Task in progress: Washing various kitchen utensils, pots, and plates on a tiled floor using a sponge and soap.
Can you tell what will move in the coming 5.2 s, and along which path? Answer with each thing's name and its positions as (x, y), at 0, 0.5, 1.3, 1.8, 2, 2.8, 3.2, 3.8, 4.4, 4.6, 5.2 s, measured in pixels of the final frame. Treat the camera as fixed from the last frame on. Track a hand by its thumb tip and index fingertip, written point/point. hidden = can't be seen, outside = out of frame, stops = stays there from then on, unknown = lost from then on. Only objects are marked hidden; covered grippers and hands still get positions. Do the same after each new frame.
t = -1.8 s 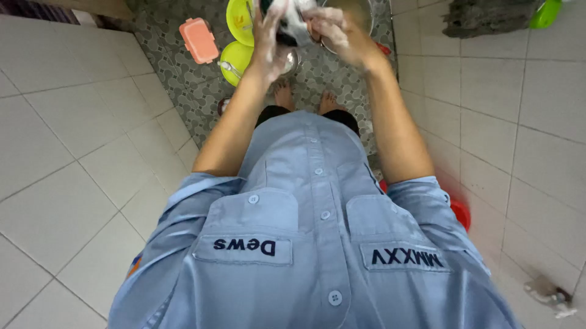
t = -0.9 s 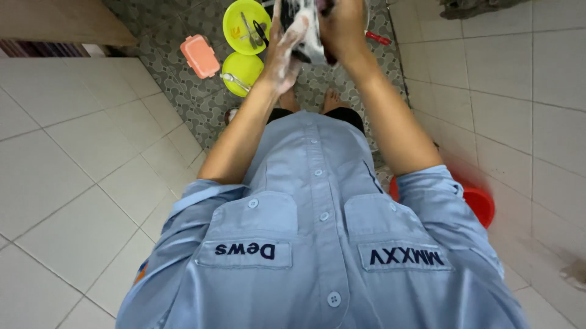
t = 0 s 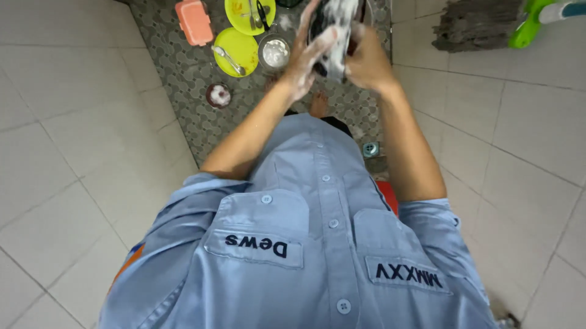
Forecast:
dark red bowl: (335, 37) (337, 34) (280, 72) (255, 98) (258, 98) (218, 88) stops
orange sponge: hidden hidden (320, 49) (294, 98) (305, 102) (337, 42) outside outside outside outside outside
left hand: (330, 39)/(316, 3) (312, 23)/(315, 11) (265, 77)/(255, 77) (250, 107)/(247, 112) (253, 109)/(250, 114) (230, 75)/(232, 74) (269, 46)/(272, 34) (394, 21)/(395, 6) (310, 16)/(307, 7) (311, 5)/outside outside
right hand: (324, 54)/(324, 37) (324, 53)/(329, 37) (314, 37)/(324, 37) (288, 90)/(293, 87) (301, 95)/(306, 94) (346, 28)/(339, 25) outside unknown

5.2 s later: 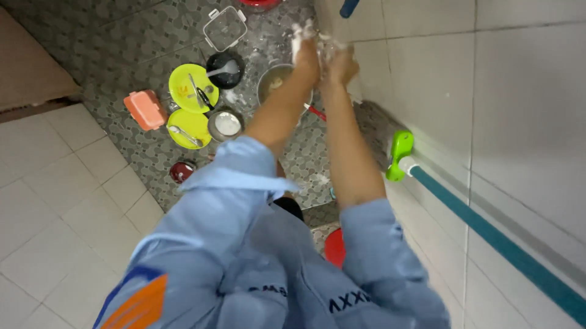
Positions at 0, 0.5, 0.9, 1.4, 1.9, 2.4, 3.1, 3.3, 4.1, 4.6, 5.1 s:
orange sponge: (322, 65) (328, 79) (335, 36) (342, 176) (339, 230) (320, 214) (312, 207) (307, 205) (317, 233) (311, 220) (311, 220)
green sponge: hidden hidden hidden (353, 225) (353, 225) (353, 225) (353, 225) (353, 225) (356, 219) (327, 194) (315, 160)
steel saucepan with black handle: (226, 124) (226, 124) (226, 124) (226, 124) (226, 124) (226, 124) (226, 124) (226, 124) (226, 124) (226, 124) (265, 91)
left hand: (316, 67)/(319, 47) (347, 14)/(340, 10) (290, 65)/(285, 62) (252, 113)/(253, 109) (254, 163)/(251, 160) (317, 225)/(323, 212) (285, 193)/(283, 188) (279, 188)/(279, 184) (273, 189)/(276, 188) (239, 100)/(239, 95) (234, 81)/(237, 73)
right hand: (352, 45)/(338, 51) (339, 65)/(331, 66) (366, 12)/(346, 19) (344, 174)/(340, 182) (345, 236)/(343, 236) (327, 237)/(329, 230) (318, 207)/(319, 207) (318, 193)/(322, 197) (335, 218)/(334, 219) (314, 209)/(311, 208) (293, 174)/(293, 173)

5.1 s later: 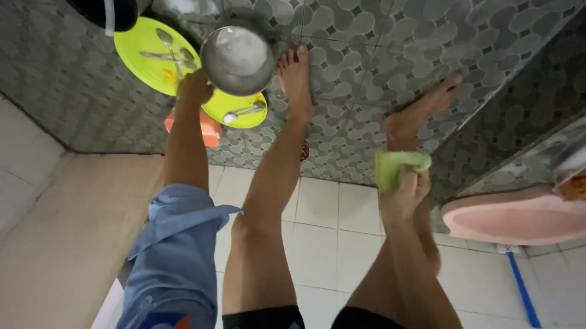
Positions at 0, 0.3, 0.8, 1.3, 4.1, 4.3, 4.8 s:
green sponge: (400, 168) (439, 224) outside outside hidden hidden hidden
steel saucepan with black handle: (237, 60) (300, 14) outside hidden hidden hidden hidden
left hand: (213, 85)/(207, 70) (281, 72)/(265, 57) (411, 54)/(415, 23) (13, 43)/(39, 38) (26, 316)/(13, 270) (52, 271)/(34, 236) (97, 274)/(15, 264)
right hand: (405, 166)/(404, 164) (420, 188)/(417, 181) (460, 218)/(461, 202) (521, 311)/(523, 300) unknown

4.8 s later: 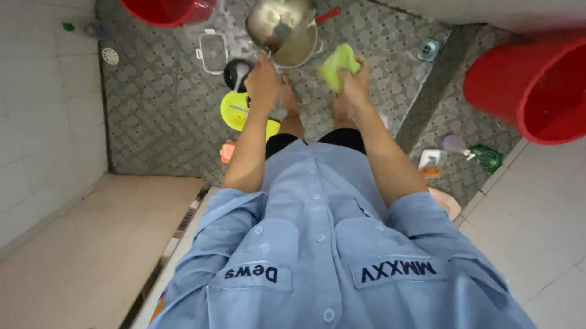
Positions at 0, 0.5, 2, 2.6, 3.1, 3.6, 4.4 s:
green sponge: (339, 67) (292, 54) hidden (260, 47) (284, 52) (285, 47) (287, 39)
steel saucepan with black handle: (279, 22) (310, 56) (287, 69) (278, 67) (275, 57) (282, 57) (278, 52)
left hand: (278, 75)/(264, 61) (300, 102)/(297, 102) (295, 115)/(287, 106) (277, 111)/(271, 122) (281, 107)/(275, 117) (287, 102)/(283, 109) (289, 102)/(286, 107)
right hand: (340, 71)/(351, 55) (306, 57)/(300, 32) (279, 40)/(280, 65) (274, 58)/(267, 49) (289, 71)/(278, 54) (278, 76)/(271, 59) (293, 50)/(291, 45)

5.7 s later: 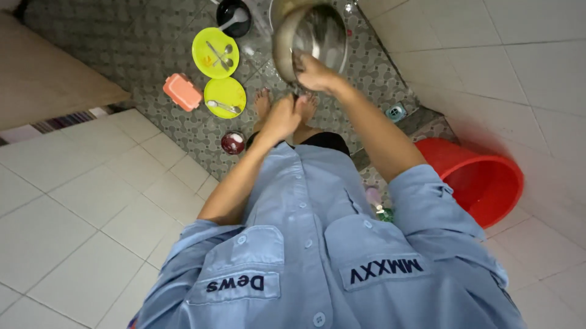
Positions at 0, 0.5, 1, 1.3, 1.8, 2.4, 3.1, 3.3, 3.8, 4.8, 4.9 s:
green sponge: hidden hidden (294, 80) (289, 71) (327, 15) (339, 39) (319, 29) (313, 26) (299, 19) (307, 89) (298, 76)
steel saucepan with black handle: (310, 44) (310, 49) (299, 45) (302, 40) (309, 34) (335, 43) (311, 29) (319, 30) (325, 39) (323, 55) (328, 55)
left hand: (302, 99)/(293, 105) (301, 99)/(293, 104) (286, 95)/(280, 103) (288, 89)/(281, 96) (300, 95)/(291, 97) (312, 89)/(300, 91) (303, 82)/(296, 82) (311, 89)/(303, 89) (299, 84)/(290, 102) (297, 105)/(289, 114) (302, 108)/(294, 113)
right hand: (298, 67)/(299, 41) (300, 40)/(308, 18) (298, 79)/(294, 73) (294, 73)/(288, 65) (317, 25)/(325, 16) (339, 48)/(335, 30) (302, 43)/(301, 45) (322, 27)/(311, 33) (305, 24)/(301, 2) (316, 74)/(310, 65) (300, 73)/(294, 64)

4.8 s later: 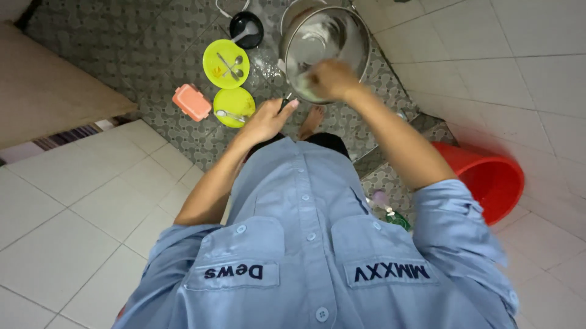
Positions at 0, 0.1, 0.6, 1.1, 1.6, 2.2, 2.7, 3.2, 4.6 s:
green sponge: (308, 88) (299, 74) (326, 31) (345, 54) (317, 62) (280, 73) (287, 70) (276, 80) (313, 33)
steel saucepan with black handle: (326, 54) (331, 54) (326, 58) (333, 59) (329, 39) (301, 45) (294, 42) (300, 47) (308, 37)
left hand: (297, 102)/(288, 110) (302, 105)/(294, 111) (302, 107)/(294, 116) (295, 94)/(274, 114) (225, 39)/(266, 36) (187, 14)/(220, 41) (210, 4)/(230, 30) (195, 13)/(227, 41) (240, 61)/(265, 81)
right hand: (317, 73)/(312, 64) (302, 71)/(296, 62) (322, 32)/(324, 27) (338, 69)/(345, 62) (304, 85)/(313, 70) (291, 83)/(285, 77) (298, 87)/(304, 77) (273, 110)/(280, 89) (305, 53)/(321, 31)

